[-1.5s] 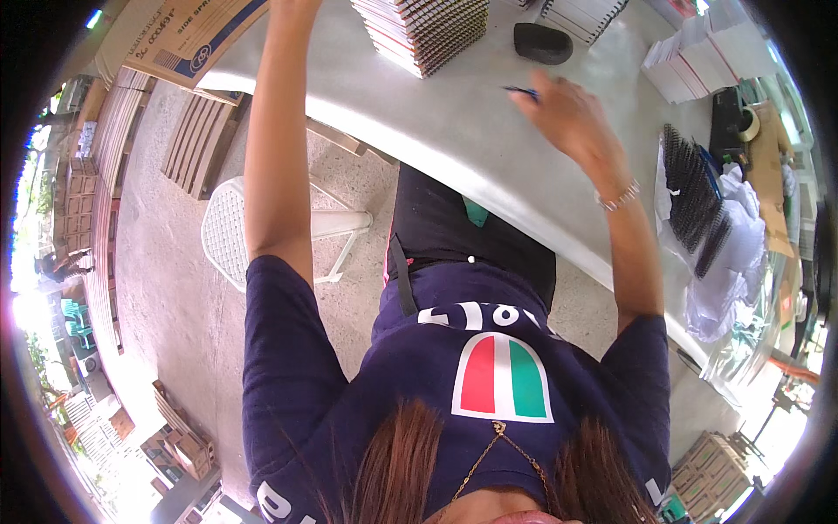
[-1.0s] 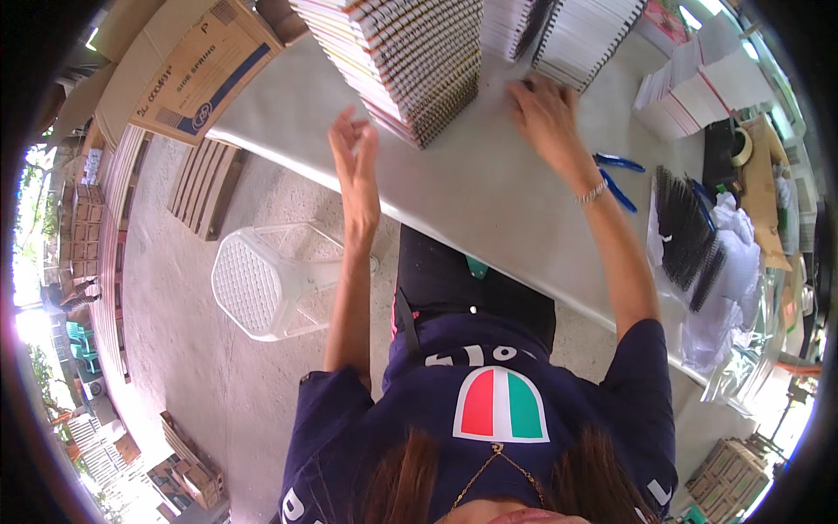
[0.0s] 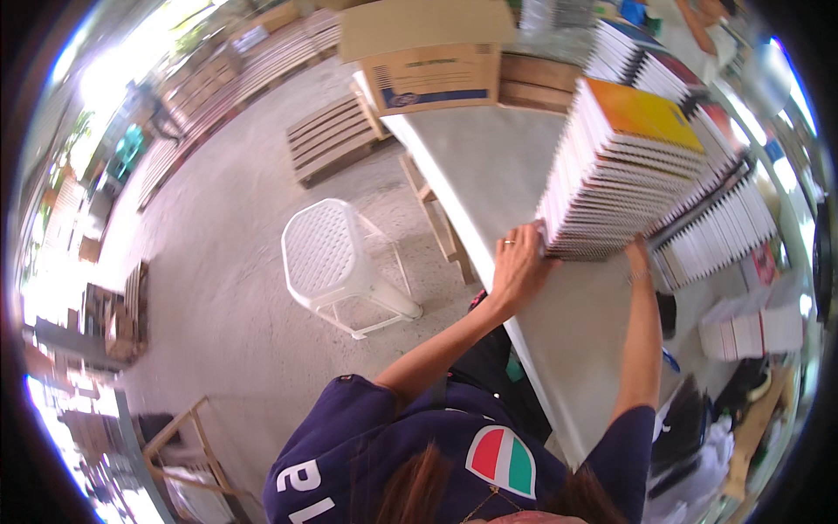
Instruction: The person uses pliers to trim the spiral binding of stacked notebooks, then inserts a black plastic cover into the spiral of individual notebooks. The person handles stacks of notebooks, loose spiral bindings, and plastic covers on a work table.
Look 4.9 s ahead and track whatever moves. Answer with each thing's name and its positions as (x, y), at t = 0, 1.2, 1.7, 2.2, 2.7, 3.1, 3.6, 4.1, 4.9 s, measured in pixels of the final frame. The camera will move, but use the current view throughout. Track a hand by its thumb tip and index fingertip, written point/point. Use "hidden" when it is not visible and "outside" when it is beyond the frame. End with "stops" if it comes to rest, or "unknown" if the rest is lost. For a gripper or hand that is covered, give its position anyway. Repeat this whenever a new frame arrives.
stack of spiral notebooks with yellow-orange cover: (615, 170) (595, 165) (629, 190) (635, 193) (635, 193) (635, 193) (635, 193) (635, 193) (613, 179)
blue-handled cutting pliers: (669, 359) (669, 359) (669, 359) (675, 370) (703, 383) (701, 339) (741, 272) (734, 263) (645, 264)
left hand: (552, 263)/(538, 222) (537, 171)/(539, 167) (536, 230)/(546, 202) (541, 231)/(547, 205) (529, 212)/(538, 190) (512, 151)/(516, 118) (632, 174)/(629, 129) (647, 182)/(640, 140) (542, 229)/(541, 205)
right hand: (640, 221)/(634, 210) (577, 281)/(570, 269) (639, 370)/(669, 347) (647, 368)/(663, 353) (699, 352)/(670, 327) (682, 303)/(657, 284) (692, 251)/(717, 221) (686, 244)/(720, 215) (628, 248)/(624, 242)

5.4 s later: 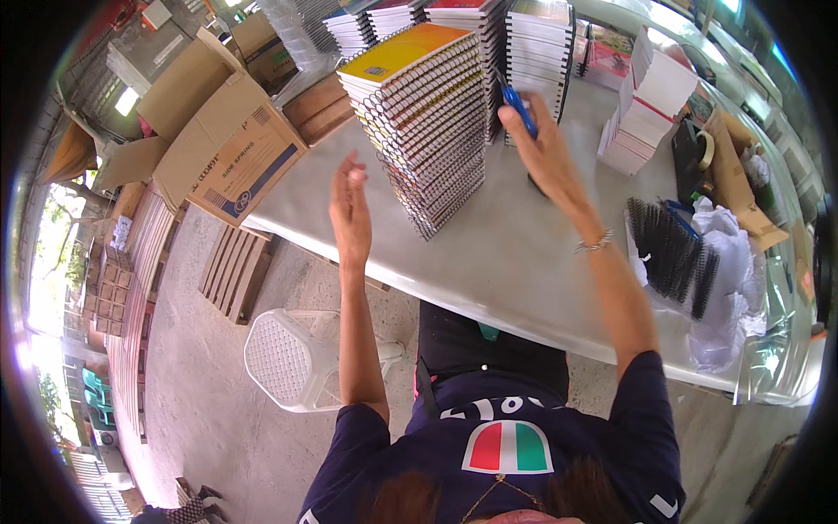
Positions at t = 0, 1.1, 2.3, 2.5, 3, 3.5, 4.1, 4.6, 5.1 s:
blue-handled cutting pliers: (516, 105) (463, 84) (449, 92) (450, 92) (450, 103) (453, 108) (444, 113) (458, 123) (459, 125)
left hand: (359, 169)/(357, 155) (383, 103)/(371, 90) (377, 103)/(373, 88) (376, 105)/(374, 88) (363, 108)/(367, 97) (373, 110)/(375, 111) (379, 118)/(375, 111) (373, 127)/(368, 116) (376, 130)/(380, 128)
right hand: (497, 113)/(512, 105) (459, 110)/(469, 54) (439, 110)/(472, 80) (441, 111)/(473, 80) (447, 120)/(471, 76) (444, 134)/(474, 99) (437, 134)/(466, 94) (456, 144)/(477, 100) (449, 150)/(481, 122)

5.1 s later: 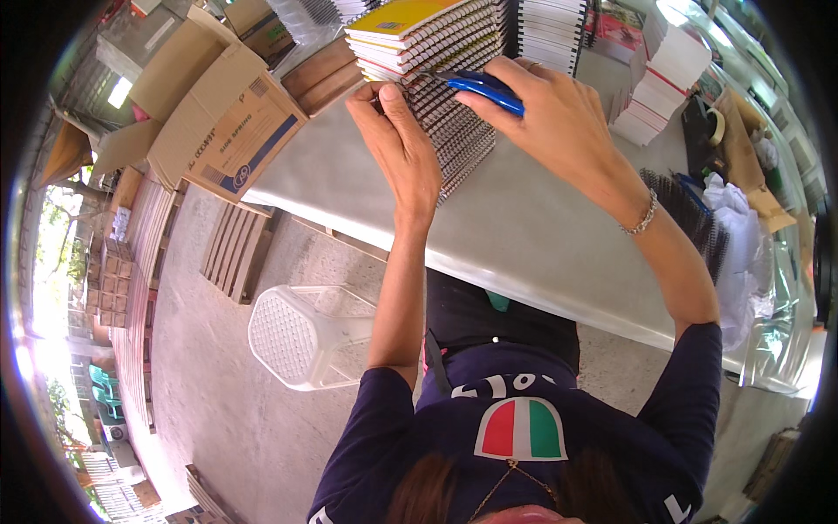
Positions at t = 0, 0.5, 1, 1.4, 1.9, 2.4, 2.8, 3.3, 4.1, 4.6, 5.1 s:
blue-handled cutting pliers: (473, 85) (466, 96) (473, 99) (467, 108) (468, 110) (481, 115) (468, 121) (470, 120) (472, 126) (471, 131) (477, 134)
bunch of black spiral offcuts: (378, 105) (391, 112) (387, 119) (392, 122) (397, 128) (392, 131) (401, 133) (399, 134) (389, 136) (404, 142) (402, 146)
left hand: (387, 88)/(390, 88) (406, 98)/(396, 91) (397, 105)/(389, 95) (403, 107)/(396, 99) (407, 116)/(395, 104) (398, 117)/(394, 106) (414, 119)/(400, 112) (408, 122)/(402, 112) (392, 122)/(396, 114) (418, 129)/(407, 121) (414, 132)/(405, 124)
right hand: (464, 109)/(496, 83) (462, 117)/(487, 83) (468, 121)/(487, 78) (462, 127)/(492, 111) (465, 133)/(480, 86) (474, 134)/(494, 102) (461, 139)/(485, 117) (465, 141)/(482, 100) (463, 146)/(487, 122) (463, 147)/(483, 120) (470, 155)/(487, 117)

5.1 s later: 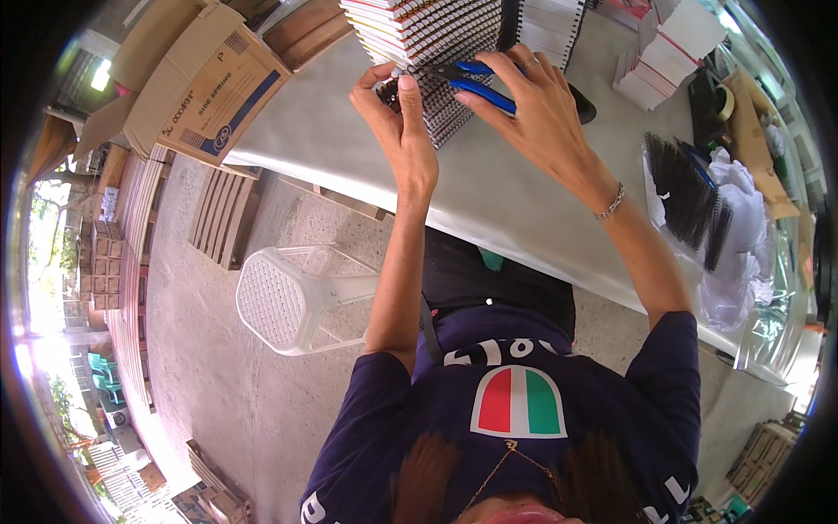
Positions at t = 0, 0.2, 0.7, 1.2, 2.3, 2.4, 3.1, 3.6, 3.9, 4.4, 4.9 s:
blue-handled cutting pliers: (471, 80) (463, 81) (475, 86) (479, 91) (468, 100) (468, 102) (466, 109) (472, 113) stops
bunch of black spiral offcuts: (389, 92) (390, 95) (396, 97) (391, 99) (403, 110) (403, 111) (402, 113) (402, 119) (402, 121) (391, 124) (403, 124)
left hand: (401, 76)/(392, 69) (405, 81)/(395, 74) (410, 82)/(396, 72) (403, 85)/(398, 77) (421, 98)/(405, 88) (420, 97)/(405, 89) (420, 103)/(402, 92) (416, 108)/(394, 97) (420, 109)/(405, 101) (401, 110)/(387, 102) (424, 116)/(405, 102)
right hand: (464, 102)/(483, 63) (456, 98)/(476, 63) (466, 109)/(485, 68) (464, 107)/(484, 85) (459, 116)/(481, 92) (459, 118)/(481, 98) (456, 126)/(477, 103) (463, 132)/(481, 97) (455, 132)/(477, 117) (459, 137)/(478, 102) (460, 135)/(477, 101)

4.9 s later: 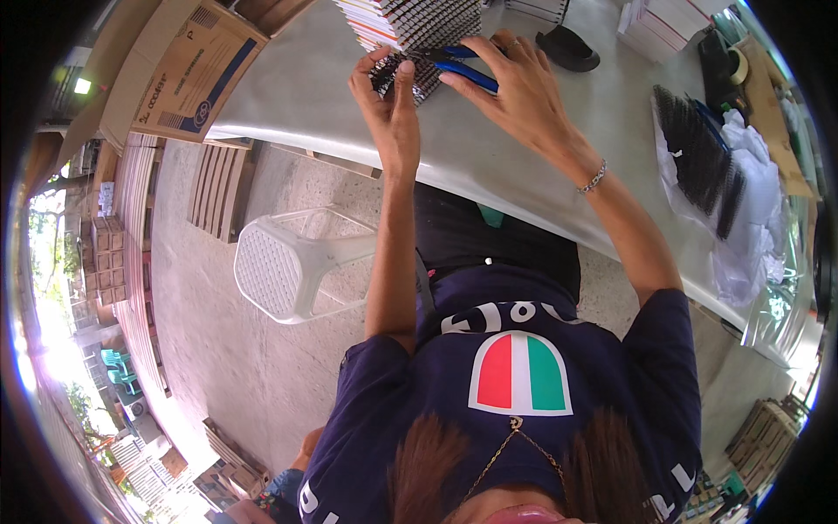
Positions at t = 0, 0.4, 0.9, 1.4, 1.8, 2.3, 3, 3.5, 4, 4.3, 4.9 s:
blue-handled cutting pliers: (457, 63) (458, 69) (452, 70) (459, 72) (458, 74) (451, 82) (458, 80) (468, 86) (454, 88) (468, 89) (455, 90)
bunch of black spiral offcuts: (384, 76) (377, 82) (385, 83) (375, 87) (388, 89) (386, 92) (391, 96) (383, 98) (393, 101) (382, 102) (399, 102)
left hand: (406, 65)/(385, 53) (392, 65)/(385, 57) (404, 71)/(393, 59) (390, 68)/(380, 60) (410, 76)/(395, 65) (403, 77)/(395, 69) (412, 81)/(397, 72) (392, 81)/(388, 74) (414, 85)/(400, 77) (404, 86)/(386, 78) (417, 90)/(403, 80)
right hand: (447, 83)/(465, 46) (446, 82)/(471, 68) (440, 88)/(460, 53) (449, 91)/(470, 56) (448, 95)/(466, 57) (441, 98)/(463, 80) (448, 100)/(467, 62) (453, 100)/(474, 83) (445, 102)/(465, 77) (455, 103)/(477, 80) (448, 104)/(466, 76)

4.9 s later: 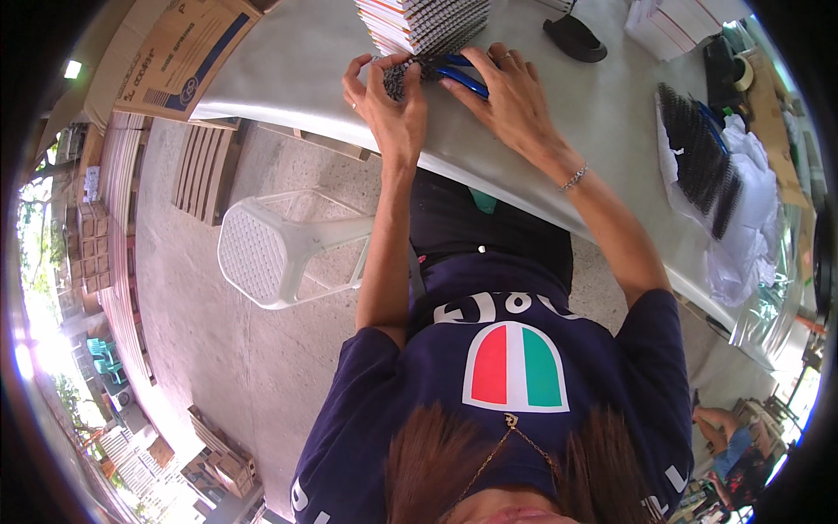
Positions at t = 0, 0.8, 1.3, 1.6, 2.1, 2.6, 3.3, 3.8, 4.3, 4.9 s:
blue-handled cutting pliers: (456, 71) (457, 76) (463, 79) (458, 79) (465, 82) (454, 82) (473, 82) (455, 85) (560, 69) (571, 74)
bunch of black spiral offcuts: (395, 81) (400, 79) (404, 79) (405, 80) (397, 74) (389, 70) (392, 70) (392, 72) (397, 80) (451, 100)
left hand: (416, 70)/(401, 59) (421, 76)/(403, 63) (421, 79)/(402, 63) (422, 80)/(406, 69) (409, 78)/(399, 64) (418, 79)/(403, 69) (416, 79)/(402, 73) (417, 78)/(398, 71) (414, 91)/(386, 53) (453, 94)/(429, 78)
right hand: (447, 85)/(468, 58) (451, 88)/(468, 64) (463, 92)/(480, 66) (456, 91)/(472, 67) (462, 96)/(482, 72) (454, 96)/(470, 74) (471, 92)/(488, 66) (457, 96)/(472, 72) (538, 81)/(563, 54) (463, 167)/(472, 72)

